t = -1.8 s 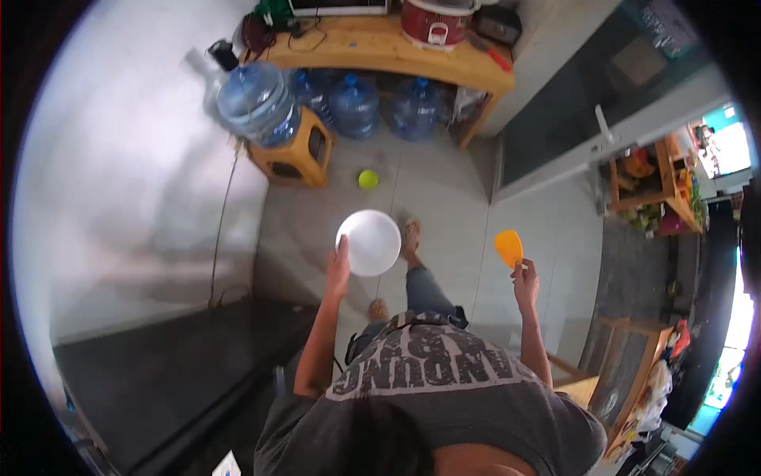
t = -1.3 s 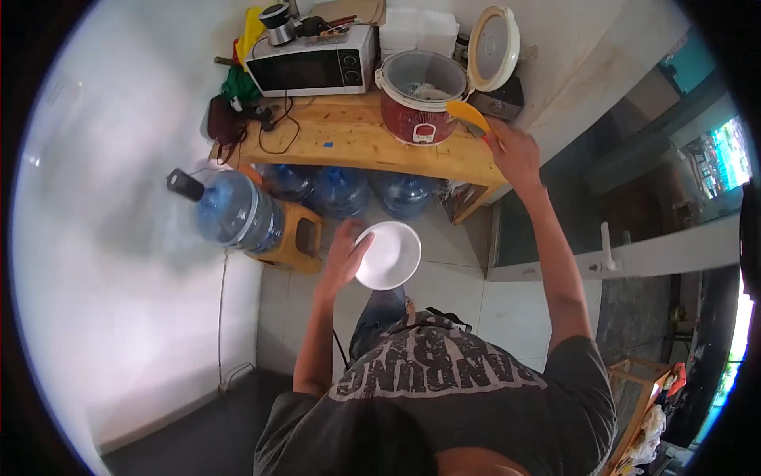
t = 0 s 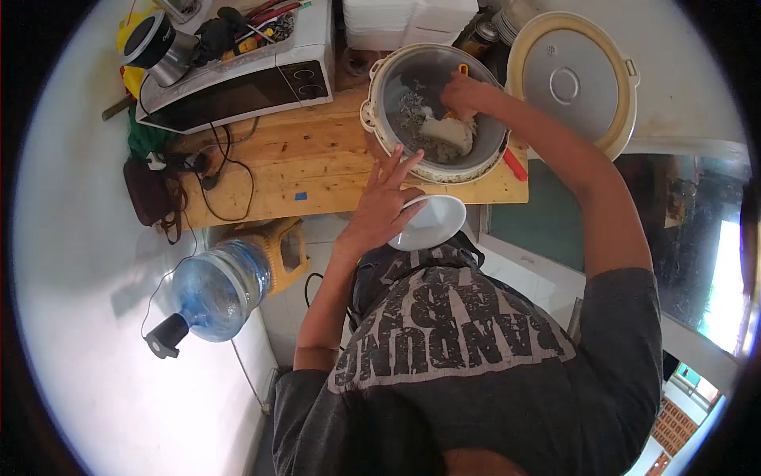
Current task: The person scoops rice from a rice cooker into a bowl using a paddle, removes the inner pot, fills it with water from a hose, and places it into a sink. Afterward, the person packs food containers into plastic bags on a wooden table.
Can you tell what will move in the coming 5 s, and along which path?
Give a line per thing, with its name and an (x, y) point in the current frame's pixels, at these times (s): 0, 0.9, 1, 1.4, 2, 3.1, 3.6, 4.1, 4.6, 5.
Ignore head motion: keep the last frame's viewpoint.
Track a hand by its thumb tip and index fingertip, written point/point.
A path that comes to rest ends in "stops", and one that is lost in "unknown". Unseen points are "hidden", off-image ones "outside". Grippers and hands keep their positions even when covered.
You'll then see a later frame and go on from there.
white bowl: (428, 223) (391, 188) (378, 185) (367, 181) (358, 163) (447, 109) (383, 136) (408, 176) (409, 194) (418, 193)
orange rice paddle: (459, 98) (437, 112) (441, 115) (445, 105) (444, 103) (505, 70) (482, 77) (461, 96) (458, 103) (430, 113)
clump of white cooked rice: (446, 134) (416, 117) (414, 110) (419, 101) (416, 95) (459, 106) (395, 132) (420, 176) (419, 195) (427, 196)
left hand: (425, 205)/(421, 196) (361, 166)/(358, 159) (344, 165)/(349, 162) (329, 170)/(343, 161) (305, 170)/(328, 151) (391, 88)/(419, 82) (326, 120)/(358, 108) (358, 137)/(393, 142) (362, 143)/(392, 150) (370, 140)/(401, 150)
right hand: (460, 115)/(453, 106) (442, 111)/(438, 108) (449, 105)/(448, 102) (449, 100)/(454, 98) (450, 100)/(445, 95) (524, 82)/(525, 80) (492, 77)/(494, 75) (465, 92)/(466, 89) (466, 98)/(465, 93) (437, 107)/(438, 105)

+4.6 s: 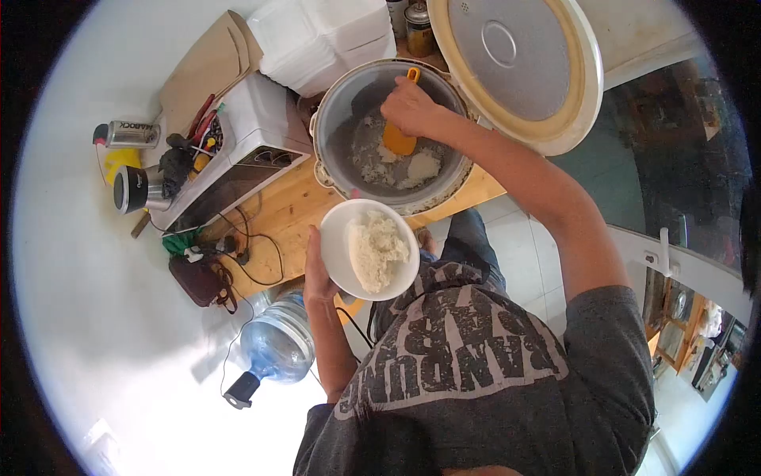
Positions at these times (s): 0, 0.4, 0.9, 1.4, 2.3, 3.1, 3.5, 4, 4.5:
white bowl: (369, 250) (371, 250) (372, 250) (378, 252) (318, 227) (331, 163) (350, 154) (334, 167) (303, 211)
orange rice paddle: (401, 131) (381, 151) (390, 139) (425, 144) (385, 145) (366, 92) (351, 110) (326, 129) (399, 120)
clump of white cooked rice: (376, 249) (378, 251) (380, 250) (386, 252) (322, 221) (333, 154) (348, 149) (330, 161) (301, 205)
left hand: (309, 227)/(344, 215) (309, 226)/(349, 213) (310, 229)/(347, 215) (318, 226)/(355, 205) (268, 237)/(293, 209) (282, 199)/(301, 167) (301, 188)/(321, 155) (286, 202)/(302, 168) (262, 238)/(281, 206)
right hand: (406, 122)/(403, 117) (385, 143)/(386, 140) (378, 128)/(379, 125) (414, 133)/(415, 132) (387, 140)/(388, 135) (382, 103)/(376, 79) (385, 116)/(362, 94) (373, 125)/(341, 102) (406, 121)/(406, 117)

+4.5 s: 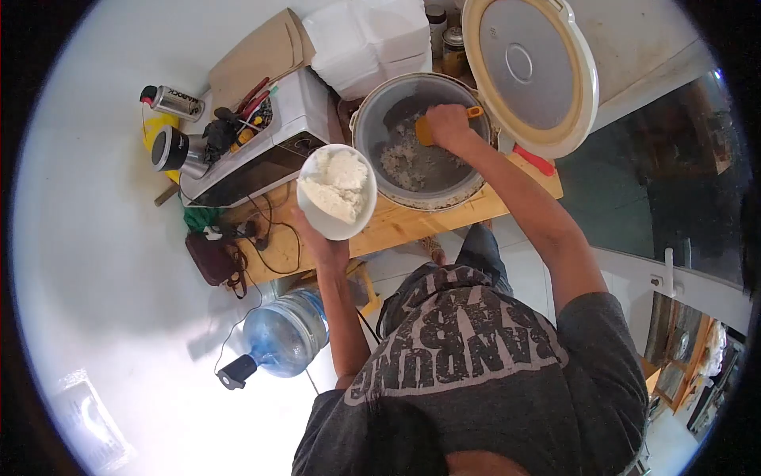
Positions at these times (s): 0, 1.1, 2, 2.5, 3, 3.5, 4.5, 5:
white bowl: (337, 192) (348, 196) (383, 156) (389, 160) (358, 179) (361, 187) stops
orange rice paddle: (430, 127) (418, 162) (414, 109) (406, 97) (423, 85) (430, 116) (406, 154) (440, 149)
clump of white cooked rice: (335, 186) (349, 190) (384, 147) (394, 153) (359, 171) (362, 181) stops
left hand: (295, 208)/(316, 185) (306, 205)/(327, 185) (329, 166)/(353, 146) (335, 170)/(361, 149) (308, 194)/(331, 169) (314, 195)/(339, 174) (326, 190)/(345, 171) (324, 194)/(345, 173)
right hand: (436, 129)/(436, 125) (425, 158)/(413, 147) (425, 104)/(419, 93) (425, 87)/(423, 79) (434, 85)/(435, 72) (436, 120)/(437, 115) (404, 140)/(402, 135) (423, 133)/(425, 133)

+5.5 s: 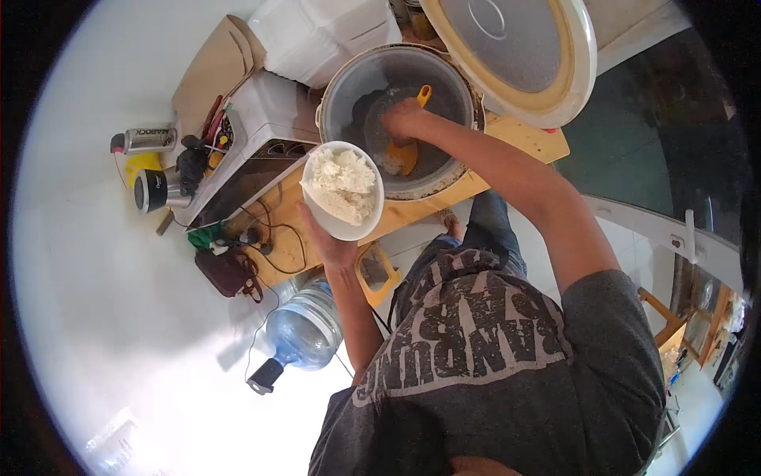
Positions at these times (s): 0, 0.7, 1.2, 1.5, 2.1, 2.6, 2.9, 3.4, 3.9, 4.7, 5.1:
white bowl: (342, 191) (341, 190) (304, 195) (310, 185) (356, 128) (345, 137) (327, 157) (340, 160) (323, 197) (340, 176) (303, 188)
orange rice paddle: (403, 150) (394, 144) (396, 136) (378, 112) (354, 89) (346, 70) (417, 108) (429, 133) (407, 149) (275, 142) (392, 106)
clump of white cooked rice: (340, 184) (339, 183) (301, 188) (305, 177) (350, 120) (340, 129) (321, 150) (335, 152) (319, 190) (335, 169) (298, 182)
right hand: (404, 141)/(400, 131) (400, 140)/(396, 132) (401, 130)/(397, 120) (383, 106)/(383, 96) (374, 74)/(359, 66) (373, 60)/(353, 49) (413, 96)/(415, 96) (419, 124)/(418, 116) (405, 144)/(403, 133) (294, 124)/(274, 117) (408, 105)/(395, 83)

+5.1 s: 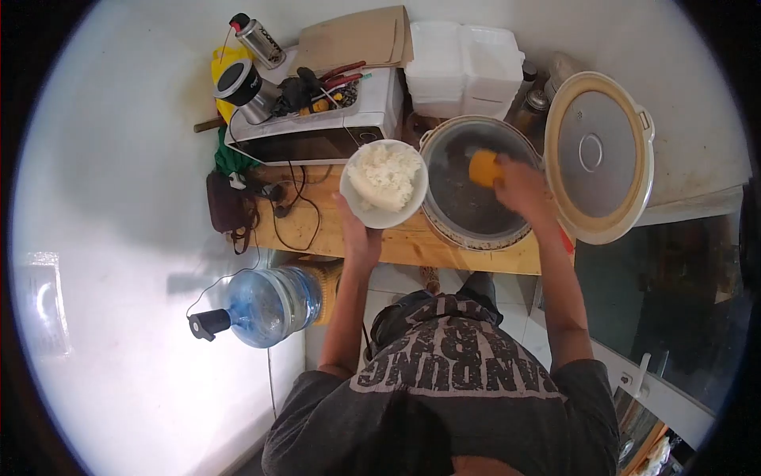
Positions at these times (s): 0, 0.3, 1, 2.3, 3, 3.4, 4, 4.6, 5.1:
white bowl: (384, 183) (349, 169) (311, 71) (339, 49) (342, 42) stops
orange rice paddle: (490, 170) (484, 191) (471, 189) stops
grey metal inner pot: (480, 180) (480, 180) (480, 180) (482, 176) (481, 174) (483, 174) (487, 173) (503, 257) (565, 435)
clump of white cooked rice: (385, 176) (347, 159) (312, 65) (339, 47) (346, 37) (346, 37) (346, 37) (346, 37) hidden
left hand: (337, 194)/(360, 176) (304, 184)/(325, 166) (270, 69)/(288, 66) (317, 41)/(310, 45) (417, 158)/(419, 147) (417, 171)/(418, 162) (425, 157)/(425, 147) (335, 281)/(380, 209) (558, 426)/(565, 409)
right hand: (500, 176)/(501, 156) (489, 196)/(492, 181) (504, 209)/(507, 191) (524, 216)/(531, 229) (529, 211)/(524, 216) (533, 211)/(525, 212) (535, 210)/(528, 208) (576, 316)/(578, 312) (551, 457)/(554, 453)

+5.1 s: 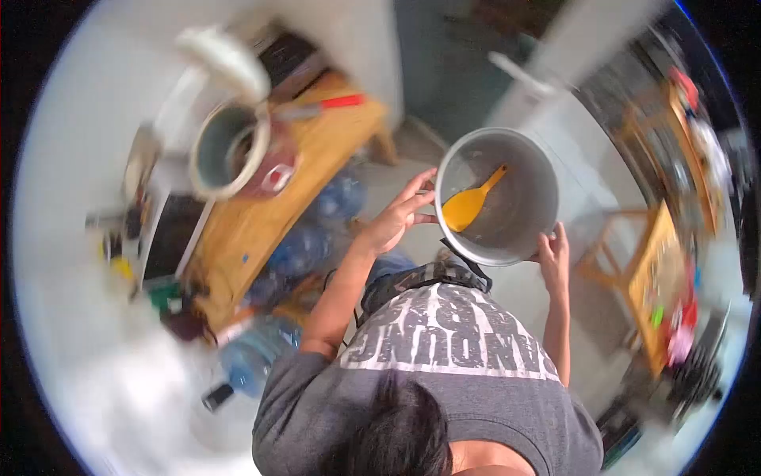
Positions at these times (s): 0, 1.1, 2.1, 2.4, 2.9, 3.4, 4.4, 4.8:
grey metal inner pot: (497, 196) (588, 305) (672, 179) (686, 188) (701, 214) (708, 254) (725, 284) (737, 308)
left hand: (426, 194)/(435, 177) (621, 170)/(610, 163) (622, 99)/(617, 99) (646, 117)/(646, 116) (655, 139)/(650, 135) (681, 203)/(676, 196) (713, 251)/(711, 249) (708, 247)/(706, 245)
right hand: (540, 233)/(540, 228) (574, 335)/(572, 335) (674, 198)/(672, 198) (686, 200)/(684, 200) (701, 219)/(699, 219) (708, 258)/(707, 259) (725, 295)/(723, 295) (736, 315)/(735, 315)

